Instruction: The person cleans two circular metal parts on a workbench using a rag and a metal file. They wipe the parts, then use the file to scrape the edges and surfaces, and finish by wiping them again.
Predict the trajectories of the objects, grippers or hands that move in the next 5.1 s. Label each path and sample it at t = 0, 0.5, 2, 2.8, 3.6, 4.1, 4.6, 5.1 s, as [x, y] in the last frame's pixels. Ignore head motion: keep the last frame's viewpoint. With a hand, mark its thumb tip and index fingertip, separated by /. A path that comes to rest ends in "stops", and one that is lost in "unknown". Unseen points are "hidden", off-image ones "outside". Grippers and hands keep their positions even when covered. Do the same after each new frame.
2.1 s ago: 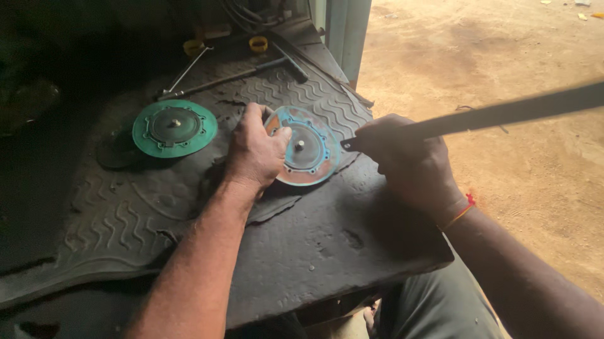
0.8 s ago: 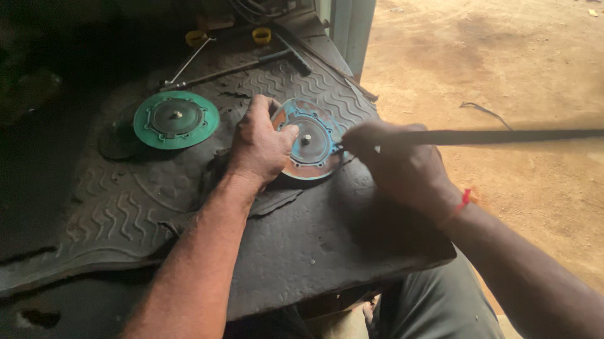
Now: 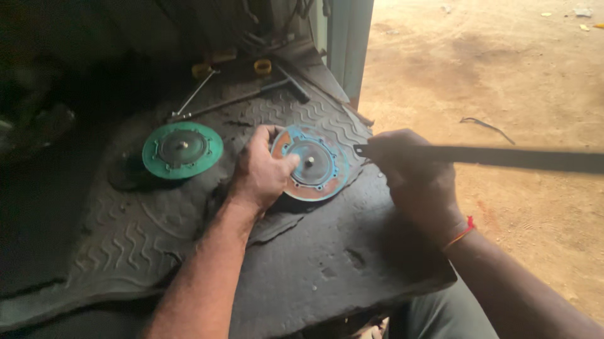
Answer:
rusty blue circular metal part: [310, 163] [308, 168] [309, 164] [312, 163] [313, 156] [313, 156] [306, 152] [313, 151]
long flat metal file blade: [486, 156] [490, 154] [477, 148] [479, 136] [485, 137] [478, 140] [485, 156] [478, 142]
left hand: [294, 158]/[283, 136] [297, 164]/[283, 125] [313, 179]/[306, 150] [311, 173]/[304, 141] [311, 179]/[305, 127] [311, 179]/[301, 132] [300, 161]/[285, 113] [309, 179]/[306, 138]
right hand: [373, 155]/[369, 151] [373, 159]/[363, 153] [352, 170]/[352, 165] [370, 155]/[362, 151] [355, 166]/[355, 162] [354, 167]/[352, 164] [365, 159]/[358, 156] [351, 168]/[350, 162]

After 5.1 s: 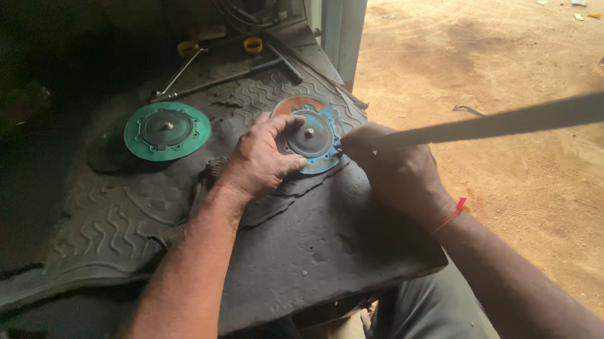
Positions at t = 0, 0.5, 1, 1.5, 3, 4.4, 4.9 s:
long flat metal file blade: [481, 126] [482, 129] [480, 130] [479, 126] [485, 126] [469, 129] [467, 126]
right hand: [348, 152]/[347, 146] [348, 148]/[346, 145] [348, 148]/[346, 143] [362, 141]/[355, 139] [356, 145]/[351, 139] [335, 157]/[332, 151] [335, 156]/[330, 149]

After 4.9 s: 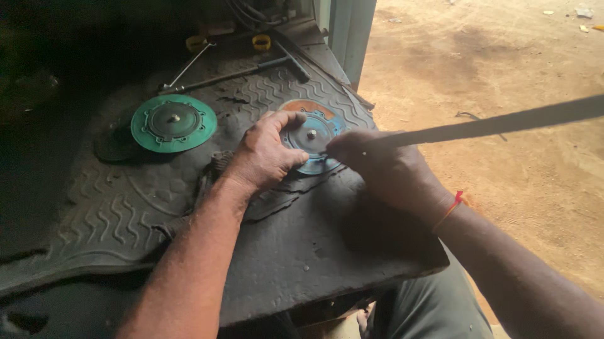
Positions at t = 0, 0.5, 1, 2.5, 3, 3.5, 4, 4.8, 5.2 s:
rusty blue circular metal part: [311, 137] [313, 137] [314, 138] [319, 135] [268, 106] [247, 99] [213, 84] [299, 133] [304, 132]
long flat metal file blade: [472, 129] [481, 118] [484, 92] [132, 188] stops
dark dirty rag: [208, 179] [208, 179] [208, 179] [151, 165] [392, 130] [340, 178] [249, 173] [359, 123] [326, 153]
left hand: [304, 156]/[301, 117] [305, 157]/[301, 119] [307, 158]/[305, 119] [310, 148]/[308, 114] [261, 118]/[254, 92] [241, 111]/[230, 84] [211, 102]/[196, 72] [305, 152]/[292, 115] [306, 154]/[294, 115]
right hand: [341, 155]/[337, 148] [350, 149]/[349, 143] [365, 148]/[361, 146] [134, 104]/[134, 107] [341, 56]/[339, 43] [365, 178]/[329, 171] [273, 191]/[248, 190] [357, 125]/[359, 121] [342, 159]/[329, 157]

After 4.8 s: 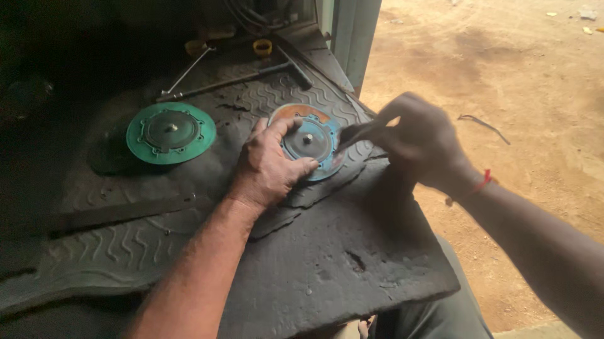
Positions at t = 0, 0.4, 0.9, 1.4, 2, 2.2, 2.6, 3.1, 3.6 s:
rusty blue circular metal part: [307, 142] [312, 142] [306, 145] [305, 149] [317, 154] [318, 163] [316, 158] [313, 158] [312, 164]
dark dirty rag: [373, 135] [337, 167] [345, 161] [325, 175] [431, 173] [422, 173] [358, 164] [352, 168] [370, 182]
left hand: [313, 163]/[300, 123] [314, 165]/[302, 123] [310, 164]/[299, 123] [310, 165]/[298, 123] [315, 163]/[288, 105] [320, 164]/[291, 119] [318, 159]/[298, 115] [322, 168]/[297, 112] [322, 176]/[296, 117]
right hand: [370, 137]/[372, 132] [353, 172]/[339, 169] [345, 169]/[328, 169] [342, 194]/[331, 192] [447, 148]/[430, 138] [422, 158]/[412, 149] [367, 165]/[357, 164] [355, 176]/[345, 177] [375, 191]/[359, 186]

